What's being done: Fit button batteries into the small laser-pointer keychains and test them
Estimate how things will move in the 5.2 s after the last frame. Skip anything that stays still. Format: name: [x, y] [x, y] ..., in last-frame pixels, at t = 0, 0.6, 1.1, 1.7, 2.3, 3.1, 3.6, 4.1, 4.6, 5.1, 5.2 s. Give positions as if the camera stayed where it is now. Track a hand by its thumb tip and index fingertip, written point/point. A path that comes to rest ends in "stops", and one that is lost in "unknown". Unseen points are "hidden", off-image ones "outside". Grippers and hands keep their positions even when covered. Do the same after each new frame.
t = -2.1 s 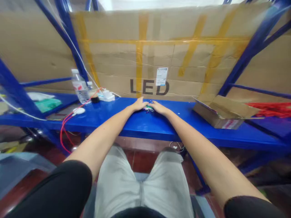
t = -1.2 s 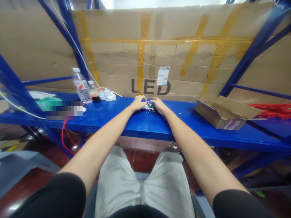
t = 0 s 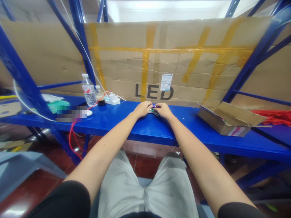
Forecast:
left hand: [153, 106]/[153, 108] [152, 106]/[152, 108] [152, 109]/[152, 108] [153, 109]/[152, 112] [153, 108]/[151, 112] [152, 109]/[152, 112] [153, 109]/[153, 111] [147, 114]/[148, 114] [147, 115]/[148, 116] [146, 113]/[150, 114] [145, 112]/[149, 113]

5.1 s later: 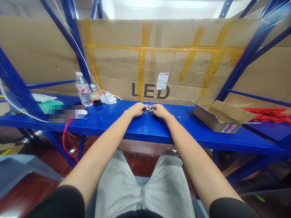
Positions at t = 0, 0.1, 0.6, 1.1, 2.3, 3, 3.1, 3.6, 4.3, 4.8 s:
left hand: [142, 112]/[146, 113] [141, 111]/[145, 112] [142, 112]/[145, 113] [144, 112]/[145, 113] [149, 110]/[148, 109] [148, 106]/[149, 106] [149, 106]/[149, 105] [147, 105]/[147, 105] [149, 105]/[148, 104] [148, 104]/[148, 102]
right hand: [153, 111]/[150, 111] [153, 111]/[149, 111] [153, 111]/[149, 111] [152, 111]/[149, 111] [151, 110]/[150, 109] [148, 108]/[147, 107] [148, 108]/[147, 108] stops

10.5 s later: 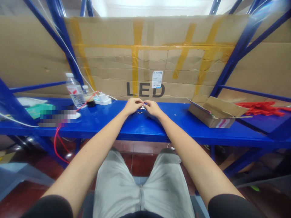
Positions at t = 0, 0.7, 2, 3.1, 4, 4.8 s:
pink laser-pointer keychain: [144, 105] [144, 105] [144, 106] [152, 116] stops
left hand: [143, 105]/[144, 105] [143, 105]/[145, 105] [143, 106]/[144, 107] [148, 112]/[152, 111] [136, 108]/[139, 107] [139, 105]/[140, 105]
right hand: [143, 105]/[141, 104] [145, 106]/[143, 105] [146, 108]/[144, 107] [155, 107]/[153, 108] [152, 105]/[151, 107] [149, 105]/[148, 104]

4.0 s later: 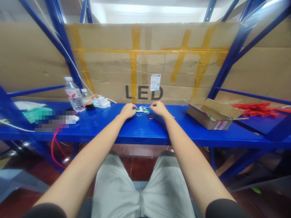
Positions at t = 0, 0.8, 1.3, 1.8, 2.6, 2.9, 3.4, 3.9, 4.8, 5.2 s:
left hand: [135, 110]/[137, 110] [138, 108]/[138, 108] [132, 106]/[131, 106] [143, 108]/[144, 104] [142, 106]/[140, 112] [139, 105]/[142, 105] [137, 109]/[138, 110] [136, 113]/[139, 115] [134, 113]/[137, 113] [137, 112]/[140, 114]
right hand: [151, 107]/[150, 109] [148, 108]/[147, 106] [148, 103]/[149, 109] [145, 105]/[146, 111] [145, 106]/[147, 111] [147, 105]/[147, 109] [146, 106]/[148, 111] stops

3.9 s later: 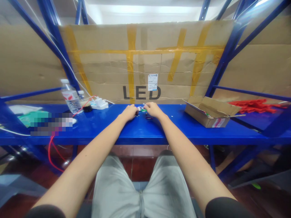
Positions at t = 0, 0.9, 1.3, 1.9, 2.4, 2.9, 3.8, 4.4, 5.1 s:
left hand: [134, 113]/[137, 115] [132, 113]/[136, 114] [136, 113]/[139, 114] [133, 113]/[136, 115] [127, 109]/[129, 107] [128, 114]/[127, 113] [144, 110]/[142, 108] [141, 107]/[140, 106] [143, 108]/[142, 106]
right hand: [144, 106]/[146, 111] [144, 107]/[146, 111] [145, 107]/[146, 111] [145, 107]/[147, 111] [147, 112]/[147, 113] [146, 113]/[147, 113] [142, 109]/[142, 110] [140, 110]/[140, 110] [143, 108]/[145, 111]

